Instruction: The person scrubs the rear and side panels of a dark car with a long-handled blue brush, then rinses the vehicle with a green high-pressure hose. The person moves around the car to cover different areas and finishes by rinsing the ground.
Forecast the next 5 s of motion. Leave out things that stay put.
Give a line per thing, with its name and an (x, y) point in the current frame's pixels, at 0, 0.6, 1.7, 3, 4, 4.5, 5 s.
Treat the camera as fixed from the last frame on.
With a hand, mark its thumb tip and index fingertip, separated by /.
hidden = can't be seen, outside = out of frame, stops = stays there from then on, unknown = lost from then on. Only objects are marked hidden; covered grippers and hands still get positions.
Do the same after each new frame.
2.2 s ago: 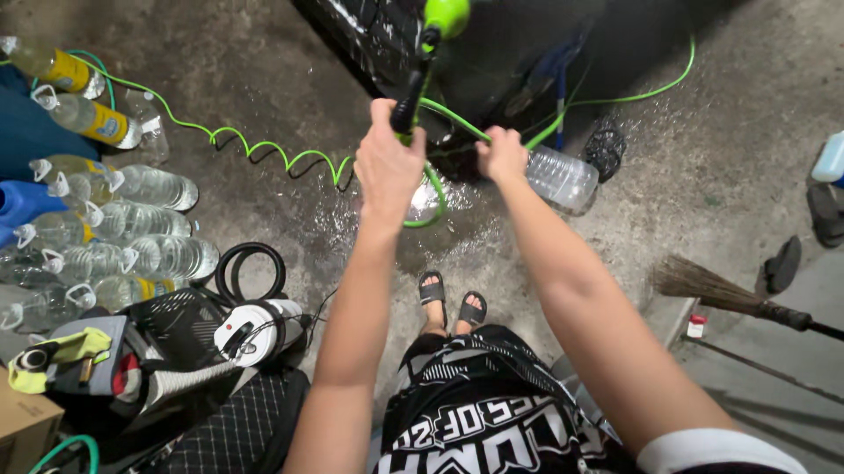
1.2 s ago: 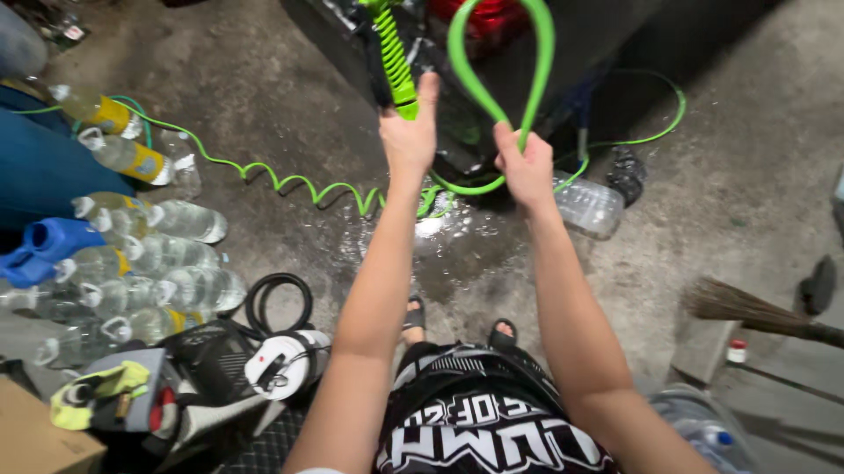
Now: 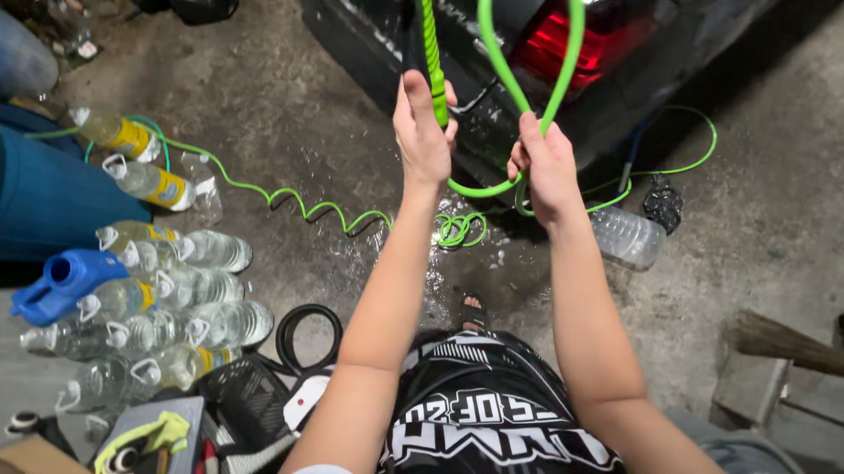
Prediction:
green hose with spray nozzle: (480, 192) (421, 168) (382, 162) (509, 263) (497, 315) (533, 327) (583, 379)
left hand: (401, 85)/(440, 95) (329, 72)/(374, 76) (334, 40)/(374, 71) (489, 179)/(486, 159) (488, 230)/(493, 213) (530, 242)/(525, 218) (570, 294)/(560, 270)
right hand: (525, 118)/(523, 137) (460, 87)/(463, 108) (440, 83)/(435, 106) (564, 183)/(555, 202) (559, 242)/(550, 257) (593, 245)/(583, 262) (629, 295)/(621, 312)

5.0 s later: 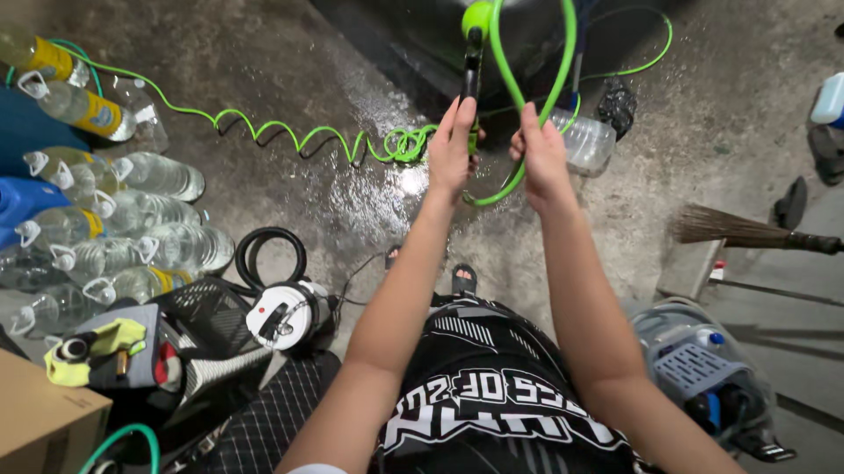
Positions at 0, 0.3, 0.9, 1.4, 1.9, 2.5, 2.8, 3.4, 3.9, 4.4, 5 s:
green hose with spray nozzle: (491, 200) (491, 216) (490, 208) (493, 202) (497, 183) (457, 114) (360, 54) outside outside outside outside
left hand: (468, 101)/(467, 93) (469, 122)/(469, 118) (461, 112)/(472, 126) (463, 105)/(476, 108) (470, 74)/(475, 70) outside outside outside outside outside outside
right hand: (529, 106)/(524, 128) (532, 125)/(527, 149) (540, 117)/(533, 140) (544, 111)/(536, 136) (533, 81)/(529, 106) (502, 6)/(499, 35) outside outside outside outside outside

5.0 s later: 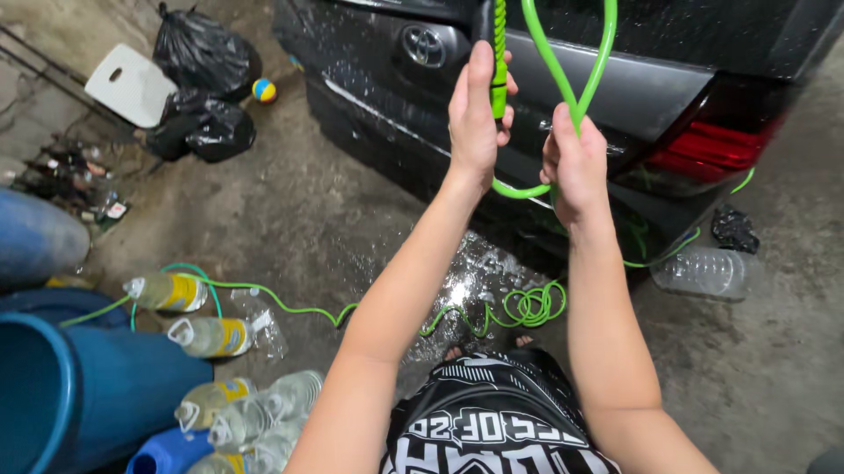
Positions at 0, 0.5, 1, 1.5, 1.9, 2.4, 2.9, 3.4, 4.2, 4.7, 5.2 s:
green hose with spray nozzle: (520, 194) (537, 169) (561, 180) (528, 208) (447, 224) (364, 258) (349, 266) (334, 280) (268, 282) (296, 288) (332, 322)
left hand: (477, 50)/(510, 59) (417, 51)/(463, 30) (478, 66)/(507, 62) (431, 126)/(448, 107) (351, 156)/(381, 143) (295, 172)/(332, 174) (243, 201)/(279, 173) (218, 204)/(262, 184) (224, 190)/(266, 202) (256, 193)/(292, 203) (304, 230)/(339, 237)
right hand: (563, 104)/(560, 132) (605, 77)/(591, 113) (592, 87)/(592, 113) (541, 122)/(548, 148) (453, 138)/(459, 158) (411, 184)/(406, 208) (396, 188)/(392, 213) (376, 204)/(375, 226) (315, 216)/(307, 238) (359, 236)/(355, 250) (402, 268)/(394, 281)

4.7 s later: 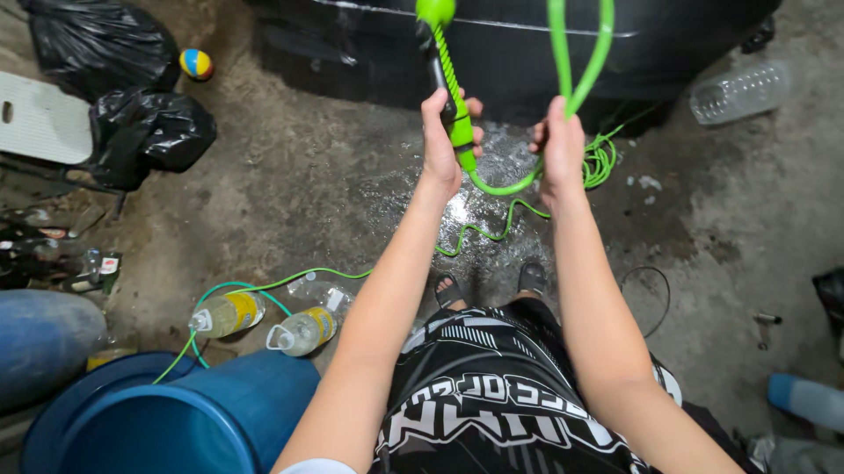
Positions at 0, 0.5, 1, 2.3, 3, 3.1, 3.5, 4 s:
green hose with spray nozzle: (502, 191) (554, 209) (612, 176) (367, 146) (363, 101) (349, 85) (309, 44) outside
left hand: (437, 91)/(462, 96) (513, 109)/(530, 113) (559, 73)/(578, 59) (252, 35)/(308, 50) outside outside outside outside
right hand: (558, 100)/(546, 123) (613, 116)/(596, 140) (674, 64)/(652, 89) (405, 48)/(408, 77) outside/(392, 30) outside/(386, 23) outside outside

